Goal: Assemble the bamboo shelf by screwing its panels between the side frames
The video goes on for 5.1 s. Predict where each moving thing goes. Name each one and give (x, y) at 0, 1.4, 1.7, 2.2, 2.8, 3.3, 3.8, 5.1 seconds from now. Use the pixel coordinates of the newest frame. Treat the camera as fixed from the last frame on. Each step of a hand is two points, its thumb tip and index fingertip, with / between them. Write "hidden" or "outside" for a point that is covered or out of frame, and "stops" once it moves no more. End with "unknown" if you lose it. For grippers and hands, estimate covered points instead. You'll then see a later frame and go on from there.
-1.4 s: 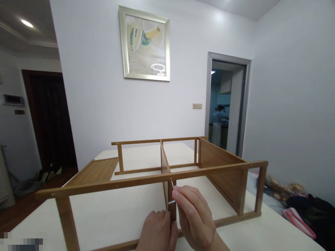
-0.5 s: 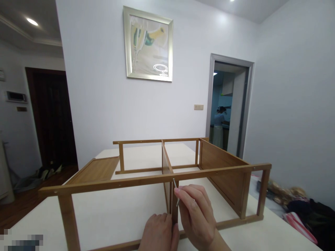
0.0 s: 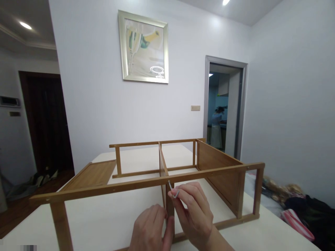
metal hex key: (171, 188) (192, 184) (192, 184) (191, 183) (189, 180) stops
bamboo shelf frame: (165, 178) (177, 171) (178, 169) (179, 168) (178, 167) (175, 172) stops
left hand: (167, 216)/(168, 222) (182, 176)/(187, 175) (182, 177)/(187, 174) (181, 176)/(184, 175) (180, 178)/(184, 178) (181, 205)/(179, 210) (183, 203)/(177, 212) (186, 201)/(179, 214)
right hand: (176, 194)/(172, 192) (192, 184)/(191, 182) (197, 188)/(198, 181) (197, 192)/(196, 190) (197, 195)/(192, 187) (193, 190)/(192, 186) (196, 183)/(193, 179) (196, 189)/(192, 179)

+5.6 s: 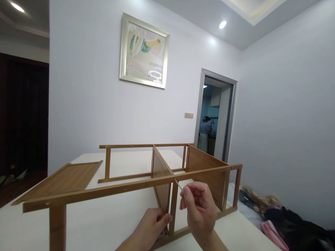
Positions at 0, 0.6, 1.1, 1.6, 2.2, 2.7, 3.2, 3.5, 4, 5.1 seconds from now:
metal hex key: (180, 186) (178, 184) (177, 182) stops
left hand: (172, 212)/(164, 226) (170, 209)/(162, 223) (170, 205)/(163, 220) stops
right hand: (187, 188)/(186, 187) (184, 190)/(182, 183) (181, 190)/(177, 184) (179, 187)/(178, 184) (182, 185)/(182, 182) (181, 189)/(178, 183) (179, 189)/(176, 186) (181, 187)/(178, 184) (183, 186)/(179, 180) (183, 191)/(178, 184)

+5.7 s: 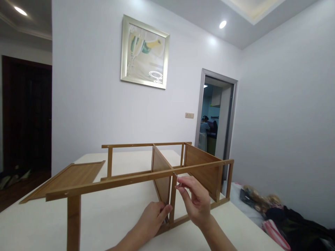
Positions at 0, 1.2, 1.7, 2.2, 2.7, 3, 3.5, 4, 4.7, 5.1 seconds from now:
metal hex key: (177, 179) (179, 179) (179, 179) (179, 179) (179, 179) (177, 177) (173, 224) (159, 222) (153, 218) (153, 218)
bamboo shelf frame: (164, 174) (164, 173) (164, 173) (164, 173) (164, 173) (163, 173) (160, 176) (157, 176) (154, 175) (154, 174)
left hand: (171, 203)/(165, 218) (172, 203)/(166, 219) (172, 203)/(165, 219) (172, 203)/(166, 219) (172, 203)/(166, 219) (171, 203)/(165, 220) (166, 204)/(159, 215) (151, 223)/(148, 226) (145, 216)/(142, 218) (145, 216)/(144, 218)
right hand: (182, 188)/(179, 181) (187, 179)/(184, 179) (185, 185)/(181, 182) (184, 185)/(184, 181) (184, 184)/(180, 178) (184, 187)/(177, 179) (183, 219)/(180, 222) (167, 215)/(167, 221) (160, 213)/(161, 219) (161, 213)/(161, 217)

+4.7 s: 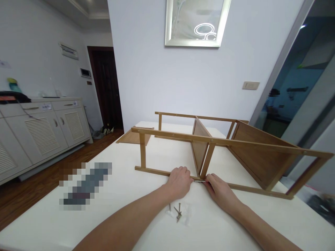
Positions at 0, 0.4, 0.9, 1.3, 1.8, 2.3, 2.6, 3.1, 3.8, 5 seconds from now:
metal hex key: (199, 181) (200, 182) (205, 182) (205, 178) (200, 184) (200, 184) (201, 185) (204, 183) (208, 181) (211, 183)
bamboo shelf frame: (202, 148) (203, 147) (206, 143) stops
left hand: (192, 177)/(188, 177) (192, 178)/(191, 178) (205, 186)/(203, 189) (199, 177)/(202, 176) (198, 175)/(204, 177) (198, 176)/(202, 177) (199, 182)/(198, 177) (202, 186)/(198, 178) stops
right hand: (206, 180)/(207, 185) (208, 181)/(208, 184) (214, 180)/(209, 181) (213, 177)/(209, 177) (208, 188)/(203, 186) (206, 195)/(199, 192) (208, 199)/(197, 192) (209, 194)/(200, 186) (212, 194)/(203, 188) (215, 189)/(209, 187)

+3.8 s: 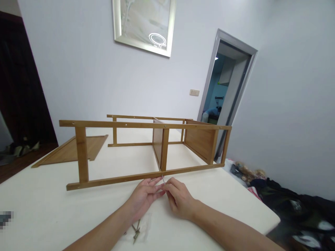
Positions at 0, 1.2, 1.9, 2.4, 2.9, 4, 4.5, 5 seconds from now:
right hand: (169, 193)/(160, 190) (171, 186)/(165, 187) (168, 188)/(164, 188) (171, 186)/(168, 188) (172, 185)/(169, 188) (171, 184)/(168, 184) (171, 189)/(167, 189) (170, 191)/(165, 191)

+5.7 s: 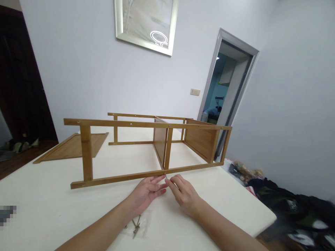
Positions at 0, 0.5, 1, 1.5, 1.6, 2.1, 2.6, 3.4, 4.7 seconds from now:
right hand: (172, 186)/(164, 181) (173, 187)/(168, 179) (176, 189)/(165, 183) (171, 187)/(169, 185) (171, 186)/(171, 185) (170, 185)/(173, 186) (170, 183)/(171, 191) (174, 183)/(170, 182) (174, 188)/(167, 184)

